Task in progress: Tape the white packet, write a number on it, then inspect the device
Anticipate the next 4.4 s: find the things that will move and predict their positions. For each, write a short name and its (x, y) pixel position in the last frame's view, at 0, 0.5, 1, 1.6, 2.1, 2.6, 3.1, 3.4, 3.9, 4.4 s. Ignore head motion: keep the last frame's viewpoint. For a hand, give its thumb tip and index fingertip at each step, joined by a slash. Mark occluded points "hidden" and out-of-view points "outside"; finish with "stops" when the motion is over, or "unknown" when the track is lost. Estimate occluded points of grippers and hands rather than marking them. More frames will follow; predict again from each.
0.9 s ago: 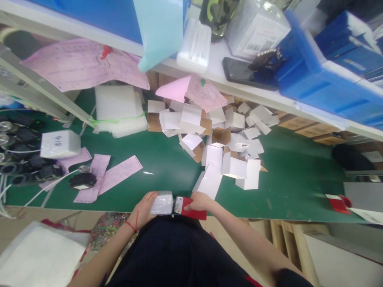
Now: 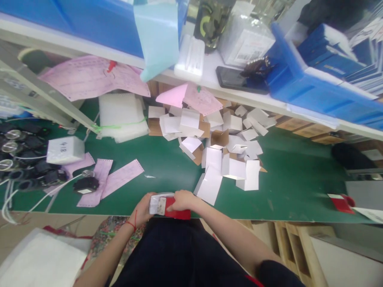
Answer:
white wrapped packet: (158, 203) (166, 205) (158, 201) (144, 202) (151, 203) (151, 203) (152, 202) (159, 198) (153, 196) (152, 205)
red tape dispenser: (174, 208) (188, 206) (191, 207) (190, 203) (173, 212) (178, 214) (175, 212) (175, 213) (166, 204) (162, 203)
left hand: (155, 209)/(156, 197) (163, 215)/(169, 197) (169, 208)/(179, 206) (168, 194)/(167, 192) (162, 196)/(159, 199) (148, 188)/(144, 191) (150, 188)/(147, 184) (158, 209)/(157, 188) (156, 206)/(150, 185) (151, 188)/(155, 186)
right hand: (169, 213)/(177, 203) (181, 208)/(187, 201) (185, 206)/(188, 201) (187, 202)/(192, 204) (171, 213)/(179, 217) (174, 212)/(181, 218) (171, 209)/(178, 216) (170, 209)/(176, 216) (160, 203)/(170, 199) (153, 201)/(162, 197)

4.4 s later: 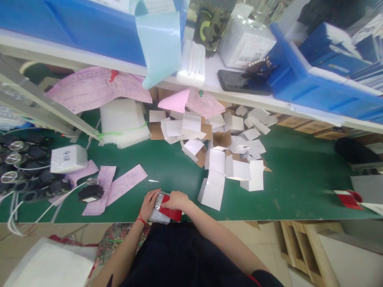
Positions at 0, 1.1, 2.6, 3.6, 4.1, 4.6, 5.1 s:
white wrapped packet: (159, 210) (150, 209) (165, 209) (148, 211) (145, 213) (157, 209) (154, 207)
red tape dispenser: (169, 208) (163, 209) (181, 216) (164, 217) (176, 221) (178, 213) (184, 219)
left hand: (157, 193)/(161, 190) (146, 194)/(148, 189) (159, 199)/(160, 194) (145, 202)/(145, 196) (141, 202)/(144, 202) (146, 199)/(150, 202) (147, 201)/(147, 197)
right hand: (161, 207)/(169, 202) (154, 210)/(164, 203) (174, 214)/(183, 211) (157, 218)/(167, 212) (169, 221)/(178, 222) (170, 214)/(177, 209) (173, 218)/(181, 213)

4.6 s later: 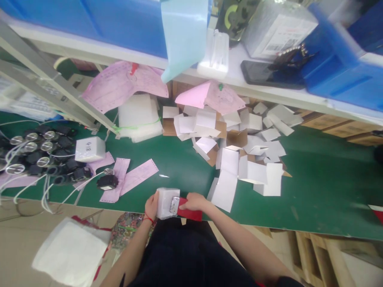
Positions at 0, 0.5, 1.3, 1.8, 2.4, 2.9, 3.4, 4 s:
white wrapped packet: (167, 203) (165, 200) (177, 196) (171, 197) (167, 197) (166, 194) (175, 196) (168, 199)
red tape dispenser: (187, 209) (192, 215) (197, 212) (185, 211) (188, 210) (181, 208) (187, 210) (186, 215)
left hand: (157, 191)/(160, 195) (157, 193)/(157, 190) (171, 200)/(167, 194) (163, 194)/(163, 194) (161, 190)/(163, 188) (162, 189)/(162, 186) (163, 189)/(166, 192) (165, 189)/(167, 183)
right hand: (179, 209)/(186, 205) (182, 213)/(190, 209) (189, 210)/(197, 209) (178, 209)/(187, 208) (184, 208)/(192, 209) (174, 208)/(183, 204) (180, 209)/(189, 209) (180, 213)/(189, 209)

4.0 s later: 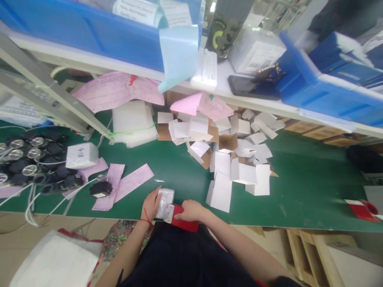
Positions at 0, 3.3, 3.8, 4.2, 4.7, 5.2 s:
white wrapped packet: (165, 203) (164, 201) (164, 201) (164, 201) (164, 201) (166, 191)
red tape dispenser: (182, 218) hidden hidden (200, 182) stops
black marker: hidden hidden hidden hidden (134, 277) (183, 203)

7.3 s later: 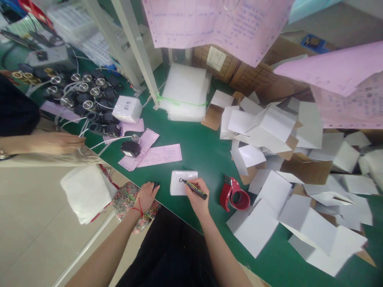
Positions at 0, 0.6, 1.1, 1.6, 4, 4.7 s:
black marker: (194, 189) (196, 190) (201, 190) (204, 191) (205, 213) (205, 213)
right hand: (188, 185)/(189, 185) (189, 186)/(191, 188) (192, 186)/(194, 187) (196, 186)/(197, 187) (201, 211)/(198, 211) unknown

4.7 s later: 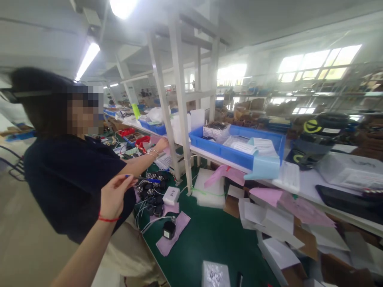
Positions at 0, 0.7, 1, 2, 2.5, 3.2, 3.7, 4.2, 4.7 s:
white wrapped packet: (216, 275) (216, 275) (216, 275) (226, 269) (242, 241) stops
black marker: (239, 280) (239, 280) (239, 280) (250, 251) (256, 237) stops
blue pen: (145, 180) (139, 169) hidden hidden hidden hidden hidden hidden hidden
black device with white cable: (169, 229) (169, 229) (169, 229) (169, 229) (169, 229) (169, 229) (203, 242) (208, 268) outside
pink paper slip: (176, 231) (176, 231) (176, 231) (176, 231) (176, 231) (176, 231) (210, 231) (203, 249) (212, 262)
left hand: (135, 177)/(130, 176) (136, 168)/(134, 169) (146, 177)/(138, 171) (214, 274)/(216, 254) (211, 239)/(212, 237) (200, 240)/(207, 240) (199, 286)/(209, 270) (211, 277)/(207, 284) (198, 269)/(209, 265)

